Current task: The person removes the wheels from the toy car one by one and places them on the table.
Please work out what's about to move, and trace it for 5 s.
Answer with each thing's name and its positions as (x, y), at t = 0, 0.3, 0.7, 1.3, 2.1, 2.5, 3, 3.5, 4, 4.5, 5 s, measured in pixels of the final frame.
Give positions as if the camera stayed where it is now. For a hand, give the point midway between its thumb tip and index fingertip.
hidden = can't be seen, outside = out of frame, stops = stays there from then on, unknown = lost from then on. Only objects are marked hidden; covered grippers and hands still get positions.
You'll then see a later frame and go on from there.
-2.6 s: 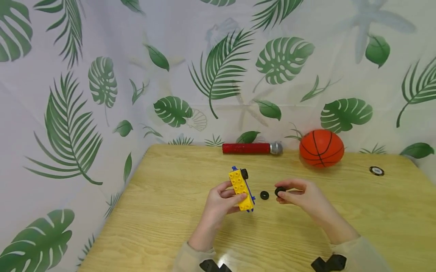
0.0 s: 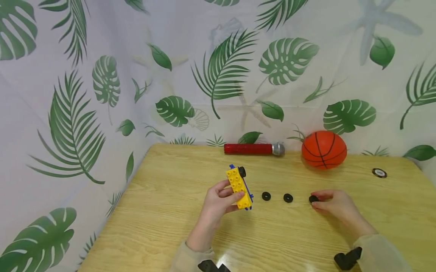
yellow and blue toy car body: (239, 188) (240, 188) (240, 187) (240, 187) (242, 188) (244, 188) (247, 188) (249, 191) (252, 193) stops
black toy wheel: (242, 172) (242, 172) (243, 171) (244, 171) (246, 172) (250, 173) (253, 172) (257, 175) (263, 179) (265, 181) (264, 185)
left hand: (246, 182) (246, 182) (246, 181) (246, 181) (246, 180) (247, 181) (249, 181) (250, 182) (255, 184) (256, 185) (258, 189)
right hand: (311, 194) (310, 194) (310, 193) (313, 185) (308, 170) (298, 167) (281, 167) (270, 169) (266, 172) (266, 174) (265, 177)

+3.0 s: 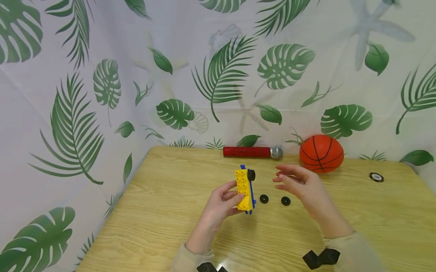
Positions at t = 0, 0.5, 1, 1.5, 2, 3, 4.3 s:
yellow and blue toy car body: (245, 190) (247, 192) (250, 195) (251, 196) (249, 198) (252, 201) (243, 191)
black toy wheel: (251, 175) (255, 177) (261, 181) (262, 183) (262, 186) (265, 190) (270, 187)
left hand: (247, 183) (248, 184) (253, 186) (254, 187) (256, 191) (257, 192) (247, 183)
right hand: (278, 169) (268, 172) (264, 174) (263, 176) (263, 179) (265, 184) (272, 179)

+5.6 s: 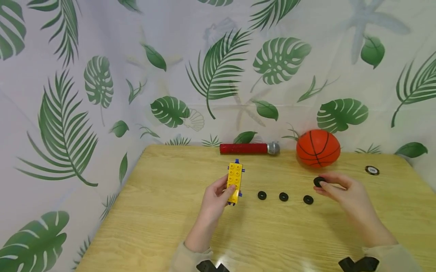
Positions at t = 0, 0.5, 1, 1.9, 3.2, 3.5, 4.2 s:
black toy wheel: (319, 181) (329, 188) (337, 195) (338, 203) (334, 202) stops
right hand: (318, 176) (328, 180) (331, 187) (331, 197) (329, 197) (331, 192) (321, 178)

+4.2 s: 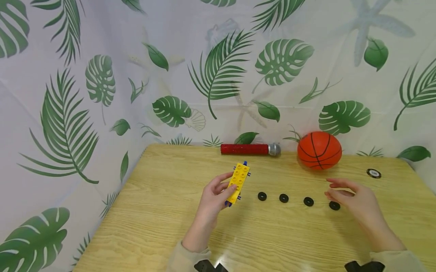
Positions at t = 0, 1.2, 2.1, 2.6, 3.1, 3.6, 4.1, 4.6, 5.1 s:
yellow and blue toy car body: (238, 184) (247, 190) (252, 197) (257, 198) (257, 200) (258, 209) (259, 215) (258, 219) (258, 220)
left hand: (240, 175) (248, 182) (252, 187) (250, 186) (249, 193) (250, 201) (252, 208) (250, 210) (250, 211)
right hand: (321, 180) (280, 179) (270, 186) (274, 189) (275, 194) (276, 204) (277, 211) (275, 214) (275, 216)

